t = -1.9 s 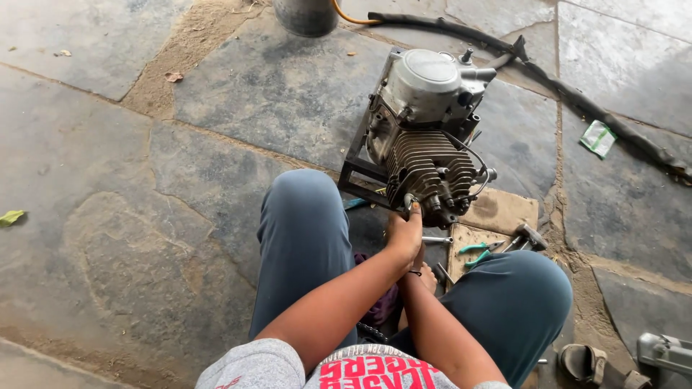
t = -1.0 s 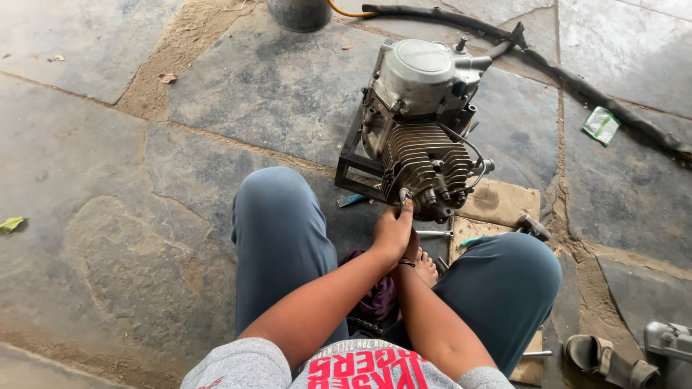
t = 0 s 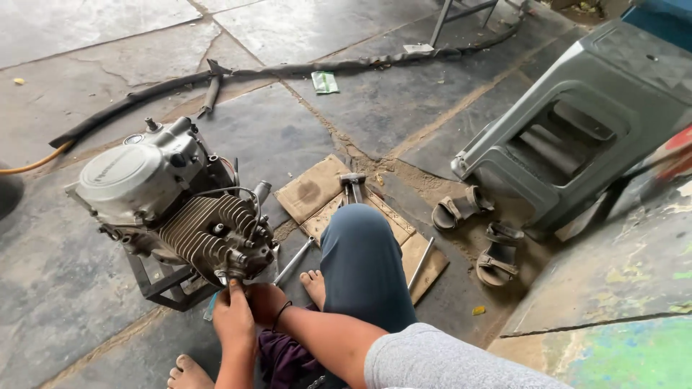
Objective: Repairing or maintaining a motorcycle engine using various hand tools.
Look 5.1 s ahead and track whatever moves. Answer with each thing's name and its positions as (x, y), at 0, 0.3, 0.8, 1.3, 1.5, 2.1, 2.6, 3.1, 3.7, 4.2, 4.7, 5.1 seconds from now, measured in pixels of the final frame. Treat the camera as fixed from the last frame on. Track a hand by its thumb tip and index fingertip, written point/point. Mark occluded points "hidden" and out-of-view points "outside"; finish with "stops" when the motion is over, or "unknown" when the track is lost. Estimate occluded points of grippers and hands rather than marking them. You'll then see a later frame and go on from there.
silver offset ring spanner: (227, 283) (226, 283) hidden hidden hidden hidden (243, 276) (261, 273) (263, 270) (257, 267) (261, 274) (256, 268)
left hand: (232, 281)/(243, 284) (237, 281)/(240, 286) (225, 280)/(214, 286) (226, 272)/(214, 274) (228, 269)/(215, 273) (214, 270)/(204, 270) (213, 265)/(213, 267) (213, 274)/(212, 271) (214, 272)/(212, 269) (217, 274)/(217, 275) (223, 270)/(221, 268) (223, 267)/(221, 268)
right hand: (243, 305)/(245, 302) (243, 307)/(245, 301) (240, 305)/(246, 302) (234, 298)/(231, 293) (234, 298)/(228, 291) (232, 300)/(231, 299) (229, 280)/(243, 281) (228, 282)/(247, 281) (223, 282)/(238, 275) (227, 283)/(230, 280) (259, 292)/(237, 279) (270, 301)/(262, 287)

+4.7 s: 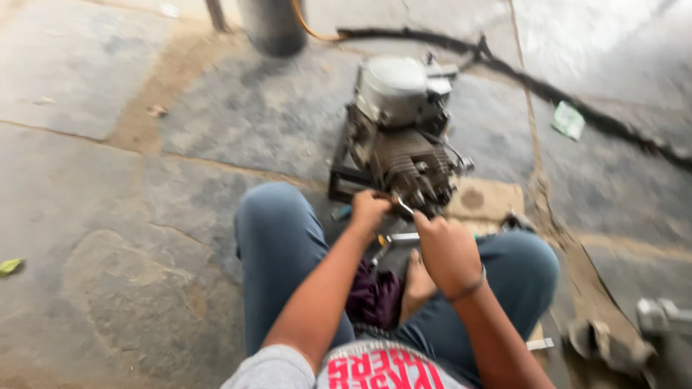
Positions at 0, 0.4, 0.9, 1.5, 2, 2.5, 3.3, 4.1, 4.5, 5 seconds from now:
silver offset ring spanner: (424, 225) (424, 217) (420, 218) (425, 221) (421, 221) (411, 223) (413, 220) (400, 206) (392, 203) (404, 203)
left hand: (393, 197)/(391, 195) (396, 195)/(393, 195) (395, 196)/(393, 194) (396, 197)/(394, 195) (394, 197)/(391, 194) (389, 195)/(402, 205) (406, 207)/(404, 204) (411, 200)/(421, 204) (406, 204)/(412, 209) (423, 203)/(430, 203)
right hand: (426, 235)/(419, 212) (425, 248)/(424, 234) (411, 247)/(428, 247) (414, 245)/(438, 251) (409, 244)/(431, 250) (403, 242)/(416, 247) (405, 251)/(421, 249) (409, 271)/(409, 204) (409, 266)/(411, 198) (400, 264)/(408, 202)

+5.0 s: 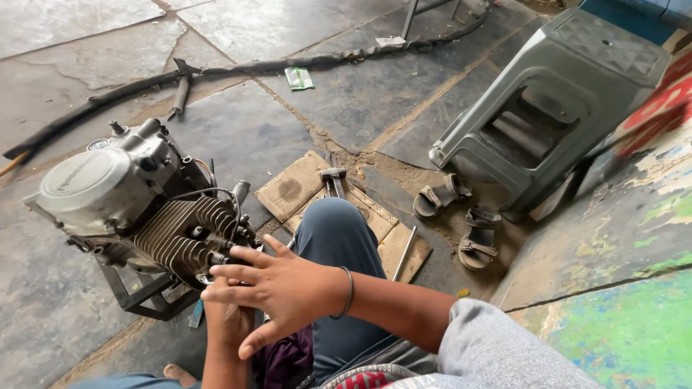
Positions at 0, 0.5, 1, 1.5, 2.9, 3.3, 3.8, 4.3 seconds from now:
silver offset ring spanner: (216, 282) (216, 276) (242, 267) (249, 279) (247, 293) (256, 282) (262, 285) (273, 277)
left hand: (231, 266)/(239, 257) (230, 290)/(242, 286) (253, 272)/(250, 262) (230, 273)/(232, 271) (238, 275)/(236, 273) (210, 267)/(222, 281) (213, 267)/(215, 273) (211, 266)/(215, 265)
right hand: (248, 352)/(205, 293) (261, 364)/(207, 312) (263, 388)/(177, 307) (252, 335)/(209, 261) (253, 329)/(248, 276) (267, 285)/(263, 278) (272, 287)/(266, 288) (278, 271)/(277, 280)

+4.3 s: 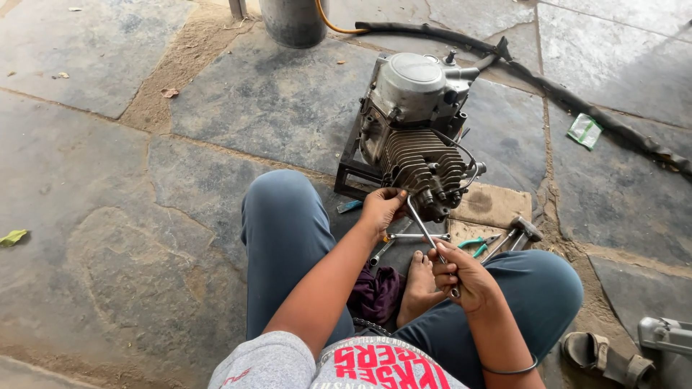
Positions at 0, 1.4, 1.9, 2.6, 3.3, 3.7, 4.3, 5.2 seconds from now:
silver offset ring spanner: (431, 243) (419, 238) (417, 235) (418, 237) (423, 240) (419, 238) (422, 242) (427, 245)
left hand: (405, 192)/(406, 194) (405, 193)/(403, 196) (405, 192)/(403, 195) (407, 193)/(401, 195) (404, 192)/(403, 194) (405, 192)/(403, 198) (403, 191)/(408, 209) (450, 244)/(448, 243)
right hand: (443, 245)/(434, 248) (416, 245)/(423, 264) (409, 247)/(416, 263) (413, 230)/(407, 244) (423, 229)/(411, 232) (418, 226)/(406, 232) (433, 218)/(415, 217) (464, 224)/(431, 238)

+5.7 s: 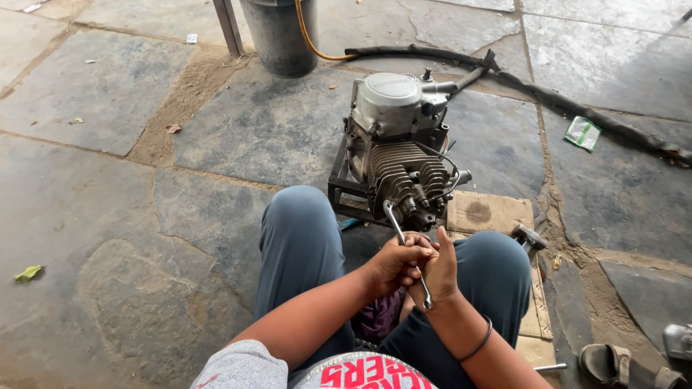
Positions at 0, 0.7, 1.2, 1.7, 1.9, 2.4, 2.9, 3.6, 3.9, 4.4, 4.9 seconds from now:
left hand: (428, 250)/(432, 246) (428, 244)/(432, 239) (421, 241)/(415, 246) (419, 243)/(417, 246) (420, 245)/(420, 249) (427, 253)/(432, 249) (408, 238)/(426, 243) (419, 241)/(436, 242) (416, 240)/(431, 244) (410, 235)/(420, 247) (381, 202)/(380, 207)
right hand: (445, 227)/(411, 246) (448, 221)/(412, 242) (428, 226)/(406, 243) (428, 228)/(401, 247) (433, 226)/(400, 248) (439, 226)/(406, 251) (439, 234)/(405, 246) (440, 275)/(407, 282) (444, 270)/(412, 276) (413, 264)/(407, 268) (400, 258)/(399, 274)

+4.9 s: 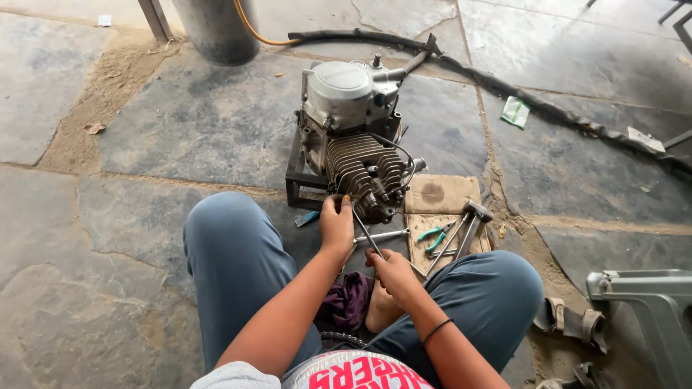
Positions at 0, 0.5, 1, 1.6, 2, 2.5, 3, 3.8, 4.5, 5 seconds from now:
silver offset ring spanner: (370, 239) (372, 242) (370, 240) (368, 238) (368, 240) (361, 238) (367, 244) (370, 249) (351, 236) (356, 239)
left hand: (347, 196)/(345, 199) (350, 199)/(350, 205) (347, 199)/(349, 207) (358, 289)/(355, 291) (359, 319)/(357, 319) (349, 333)/(352, 332) (350, 279)/(356, 273) (343, 211)/(339, 212) (339, 209)/(343, 204) (346, 212)/(347, 208)
right hand: (369, 249)/(370, 263) (373, 252)/(376, 265) (373, 252)/(377, 262) (366, 244)/(370, 260) (364, 245)/(367, 262) (361, 246)/(364, 261) (365, 252)/(372, 261) (367, 257)/(376, 272) (344, 243)/(343, 253) (349, 237)/(347, 237)

